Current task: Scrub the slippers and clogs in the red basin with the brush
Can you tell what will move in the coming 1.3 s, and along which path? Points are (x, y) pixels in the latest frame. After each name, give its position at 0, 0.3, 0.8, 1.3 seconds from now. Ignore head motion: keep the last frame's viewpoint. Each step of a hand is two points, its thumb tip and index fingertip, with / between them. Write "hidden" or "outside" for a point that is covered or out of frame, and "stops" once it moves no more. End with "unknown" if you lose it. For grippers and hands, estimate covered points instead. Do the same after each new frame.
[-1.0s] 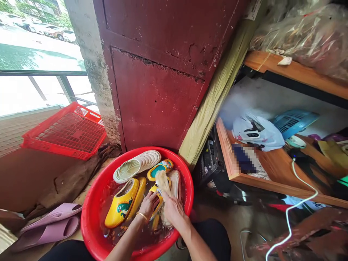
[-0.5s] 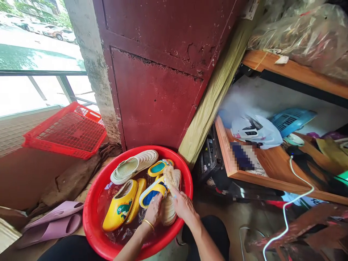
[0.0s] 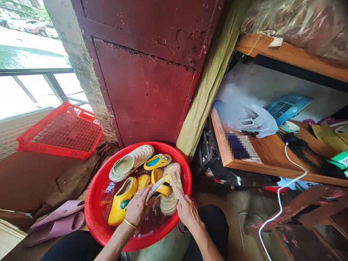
scrub brush: (175, 184) (169, 180) (147, 180) (161, 184)
yellow clog with blue insole: (159, 186) (158, 183) (149, 189) (151, 193)
left hand: (154, 200)/(156, 191) (149, 201)/(148, 195) (137, 201)/(136, 192) (145, 207)/(141, 196)
right hand: (181, 204)/(176, 189) (173, 208)/(167, 190) (158, 204)/(151, 189) (164, 201)/(160, 189)

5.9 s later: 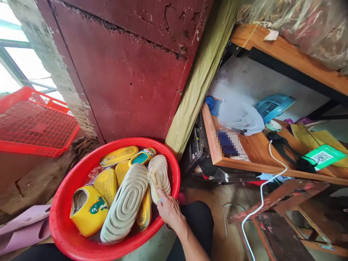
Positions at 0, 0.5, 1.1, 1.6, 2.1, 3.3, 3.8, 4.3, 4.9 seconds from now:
scrub brush: (155, 186) (152, 187) (139, 179) (134, 188) hidden (143, 183) (146, 187) (150, 183) (155, 178)
beige ribbed slipper: (126, 202) (126, 202) (128, 190) (130, 190) (132, 191) (136, 190) (128, 208) stops
yellow clog with white-rimmed sole: (120, 155) (120, 155) (120, 155) (120, 155) (120, 155) (120, 155) (122, 152) (121, 151) (130, 178)
right hand: (160, 201)/(157, 189) (160, 202)/(157, 190) (147, 195)/(143, 184) (146, 202)/(139, 192) unknown

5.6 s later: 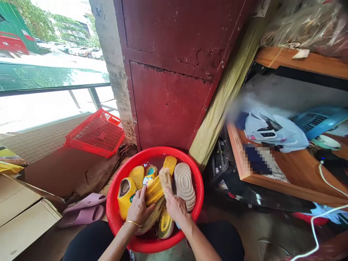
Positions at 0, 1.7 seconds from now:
scrub brush: (166, 183) (171, 176)
left hand: (151, 203)/(146, 187) (151, 191)/(151, 191)
right hand: (169, 202)/(165, 190) (171, 187)/(171, 181)

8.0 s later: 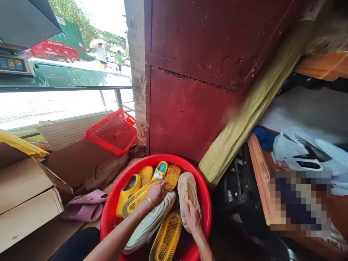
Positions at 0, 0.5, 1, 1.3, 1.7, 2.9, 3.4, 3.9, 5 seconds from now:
scrub brush: (184, 196) (183, 195) (184, 193) (183, 198) (159, 212) (199, 198) (190, 201) (172, 203) (180, 201)
beige ribbed slipper: (151, 221) (151, 221) (151, 221) (151, 221) (151, 221) (151, 221) (151, 221) (148, 225) (135, 237)
yellow slipper with swirl-patterned sole: (172, 177) (174, 173) (168, 172) (160, 206) (163, 221) (148, 210) (163, 193) (169, 194) (169, 194)
left hand: (165, 190)/(168, 184) (171, 190)/(169, 179) (163, 183)/(163, 175) (151, 227)/(158, 214) (151, 231)/(150, 205) (151, 210)/(143, 194) (156, 198)/(150, 185) (153, 235)/(154, 208) (141, 211)/(149, 200)
right hand: (186, 202)/(183, 204) (185, 204)/(182, 203) (184, 203)/(182, 202) (184, 208)/(183, 203) (164, 232)/(165, 231) (198, 210)/(197, 210) (190, 217)/(188, 216) (180, 220)/(179, 219) (176, 212)/(177, 210)

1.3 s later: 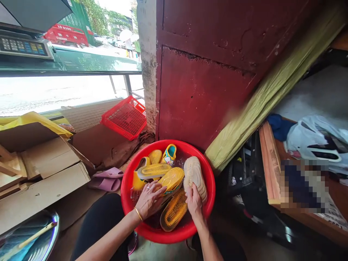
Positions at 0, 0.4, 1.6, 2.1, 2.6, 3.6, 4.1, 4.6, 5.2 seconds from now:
scrub brush: (190, 178) (168, 187) (204, 180) (196, 182) (179, 182) (186, 180) (172, 175) (160, 184) (173, 170)
beige ribbed slipper: (159, 202) (159, 202) (159, 202) (159, 202) (160, 190) (153, 189) (165, 189) (167, 183) (165, 186)
yellow slipper with swirl-patterned sole: (170, 181) (172, 192) (162, 178) (173, 169) (180, 166) stops
left hand: (161, 198)/(168, 189) (161, 201)/(160, 182) (161, 184)/(155, 171) (165, 177)/(160, 165) (163, 204)/(163, 185) (154, 183)/(159, 177) (161, 186)/(165, 182) (164, 197)/(163, 183) (164, 199)/(162, 185)
right hand: (191, 186)/(189, 183) (172, 203)/(173, 202) (203, 189)/(202, 189) (195, 194)/(193, 194) (186, 195)/(185, 195) (183, 189)/(183, 188) (175, 193)/(174, 192) (174, 194)/(173, 193) (172, 188)/(172, 189)

